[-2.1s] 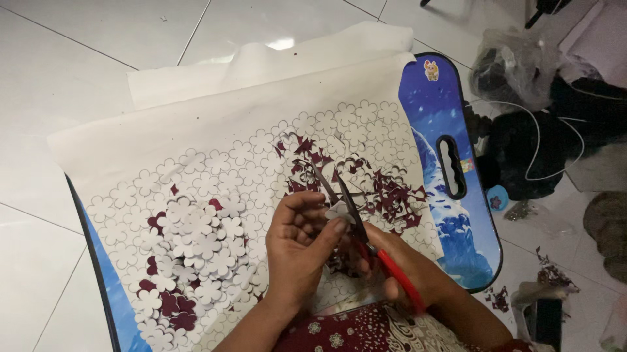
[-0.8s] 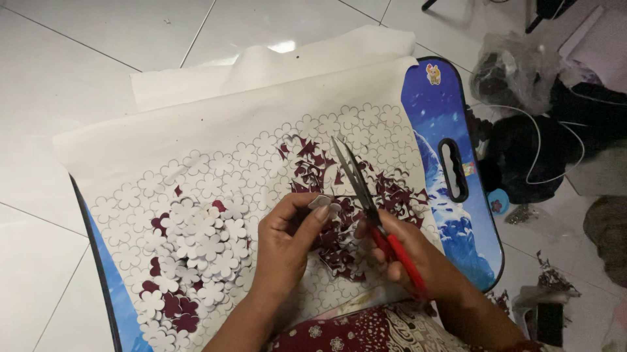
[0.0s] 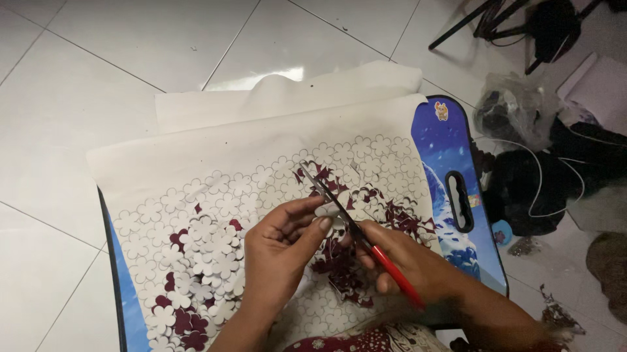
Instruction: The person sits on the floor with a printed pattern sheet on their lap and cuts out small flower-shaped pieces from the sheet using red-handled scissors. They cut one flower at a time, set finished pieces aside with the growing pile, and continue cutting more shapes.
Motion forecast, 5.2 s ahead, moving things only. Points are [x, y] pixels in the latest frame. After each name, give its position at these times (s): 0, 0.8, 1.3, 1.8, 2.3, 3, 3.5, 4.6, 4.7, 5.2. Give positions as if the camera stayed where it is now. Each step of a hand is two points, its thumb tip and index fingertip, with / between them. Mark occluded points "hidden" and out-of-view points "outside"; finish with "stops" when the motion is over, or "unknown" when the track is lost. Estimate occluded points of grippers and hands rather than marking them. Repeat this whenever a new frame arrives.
left hand: [324, 222]/[321, 200] [321, 220]/[315, 198] [325, 221]/[297, 187] [335, 231]/[306, 187] [331, 228]/[298, 178] [320, 219]/[283, 173] [326, 229]/[294, 178] [319, 222]/[286, 173] [326, 228]/[297, 183] [337, 230]/[318, 202]
right hand: [381, 283]/[345, 240] [384, 282]/[371, 260] [382, 283]/[364, 256] [384, 286]/[349, 240] [395, 288]/[376, 265] [388, 287]/[367, 260] [388, 295]/[369, 257] [393, 292]/[367, 255] [395, 290]/[357, 253] [403, 281]/[342, 240]

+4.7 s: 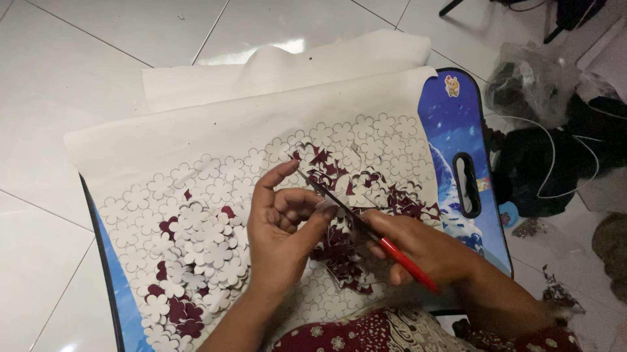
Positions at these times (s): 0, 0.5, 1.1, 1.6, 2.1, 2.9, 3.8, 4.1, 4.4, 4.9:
red-handled scissors: [367, 231] [364, 229] [367, 227] [369, 227] [368, 226] [369, 229] [373, 185] stops
small white and maroon flower cutout: [328, 204] [334, 205] [343, 205] [343, 204] [345, 211] [333, 210] [315, 179] [315, 178] [313, 179] [319, 175]
left hand: [325, 212]/[295, 165] [337, 214]/[317, 185] [340, 214]/[340, 210] [337, 211]/[331, 196] [344, 219]/[339, 200] [329, 213]/[329, 201] [273, 179]/[297, 158] [279, 176]/[300, 158] [310, 187]/[299, 162] [313, 188]/[310, 175]
right hand: [396, 277]/[358, 236] [404, 269]/[342, 223] [393, 268]/[342, 212] [393, 270]/[360, 239] [400, 271]/[353, 228] [395, 275]/[370, 244] [411, 201]/[372, 218] [413, 199]/[374, 219] [407, 202]/[373, 220] [403, 201]/[373, 219]

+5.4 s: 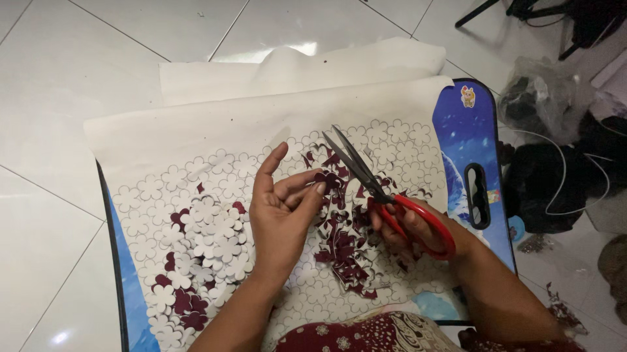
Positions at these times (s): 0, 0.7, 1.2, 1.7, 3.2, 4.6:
red-handled scissors: [378, 194] [379, 195] [430, 154] [397, 153] [431, 149] [390, 221]
small white and maroon flower cutout: [328, 180] [279, 170] [244, 231] hidden hidden hidden
white and maroon flower pattern piece: hidden hidden hidden [375, 185] [352, 131] [341, 183]
left hand: [317, 189]/[284, 148] [276, 174]/[271, 159] [253, 257]/[244, 239] [366, 197]/[370, 175] [326, 132]/[308, 88] [336, 186]/[321, 144]
right hand: [412, 213]/[380, 228] [404, 212]/[378, 228] [418, 184]/[431, 181] [390, 178]/[414, 171] [441, 175]/[412, 166] [413, 271]/[385, 239]

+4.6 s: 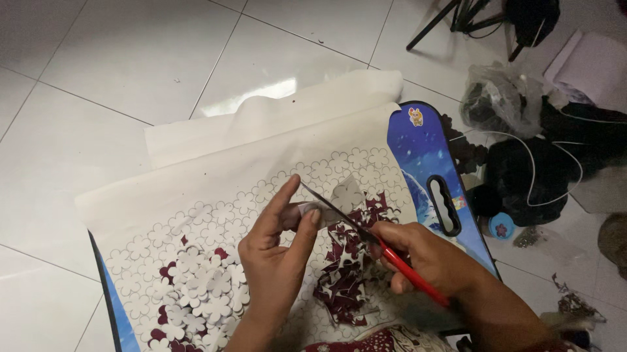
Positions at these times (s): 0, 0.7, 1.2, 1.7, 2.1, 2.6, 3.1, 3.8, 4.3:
red-handled scissors: [372, 240] [369, 242] [365, 237] [363, 237] [360, 236] [359, 239] [361, 241] stops
white and maroon flower pattern piece: [318, 211] [330, 216] [334, 215] [332, 212] [324, 211] [315, 215] [322, 213] [327, 216] [328, 216]
left hand: [314, 215]/[294, 178] [324, 219]/[300, 183] [332, 221]/[312, 191] [335, 220]/[317, 193] [329, 217]/[309, 190] [322, 215]/[299, 184] [327, 217]/[302, 184] [332, 218]/[310, 188] [332, 219]/[310, 187]
right hand: [396, 286]/[374, 257] [398, 283]/[363, 249] [395, 275]/[360, 255] [388, 276]/[356, 258] [386, 279]/[361, 263] [380, 282]/[372, 269] [389, 280]/[348, 248] [383, 286]/[357, 251] [385, 283]/[352, 247]

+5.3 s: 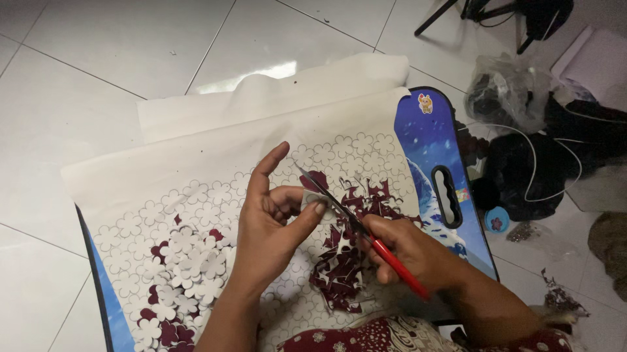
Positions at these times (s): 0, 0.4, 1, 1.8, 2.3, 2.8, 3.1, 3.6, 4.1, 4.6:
red-handled scissors: [362, 231] [365, 224] [375, 213] [364, 224] [365, 225] [366, 228] [364, 228] [362, 227] [363, 224] [365, 222]
white and maroon flower pattern piece: [315, 200] [307, 196] [291, 182] [326, 191] [324, 191] [321, 188] [319, 186] [316, 185] [335, 200] [342, 200]
left hand: [319, 207]/[282, 147] [310, 197]/[278, 149] [300, 184]/[293, 173] [330, 207]/[315, 173] [329, 207]/[314, 171] [320, 203]/[301, 165] [314, 200]/[294, 162] [309, 197]/[286, 158] [337, 210]/[323, 191] [344, 209]/[339, 212]
right hand: [385, 274]/[369, 251] [379, 268]/[372, 242] [383, 261]/[353, 214] [383, 268]/[348, 228] [385, 273]/[356, 236] [387, 271]/[362, 244] [383, 273]/[373, 250] [381, 276]/[372, 247] [395, 265]/[344, 230] [391, 266]/[344, 218]

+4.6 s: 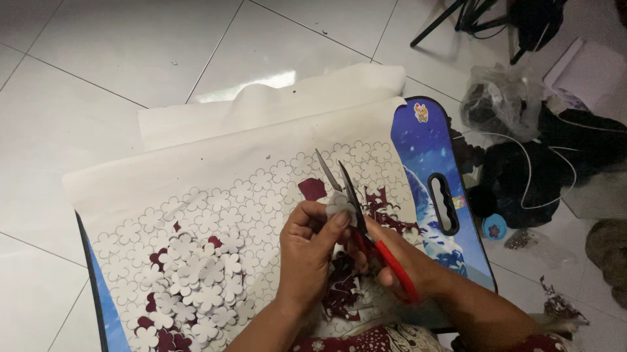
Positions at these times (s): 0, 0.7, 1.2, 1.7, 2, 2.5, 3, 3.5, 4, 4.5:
white and maroon flower pattern piece: [340, 207] [340, 207] [340, 214] [335, 213] [329, 210] [317, 204] [330, 212] [325, 208] [321, 202] [326, 207]
left hand: [342, 216]/[338, 219] [342, 217]/[336, 219] [343, 220]/[335, 202] [335, 219]/[328, 198] [329, 215]/[323, 196] [315, 204]/[310, 188] [334, 216]/[314, 184] [328, 217]/[300, 174] [317, 207]/[285, 166] [329, 216]/[305, 176]
right hand: [389, 272]/[343, 225] [382, 272]/[348, 238] [389, 272]/[342, 227] [393, 269]/[349, 244] [396, 271]/[359, 251] [392, 277]/[377, 261] [389, 274]/[348, 237] [389, 279]/[357, 246] [390, 277]/[373, 255] [394, 276]/[350, 240]

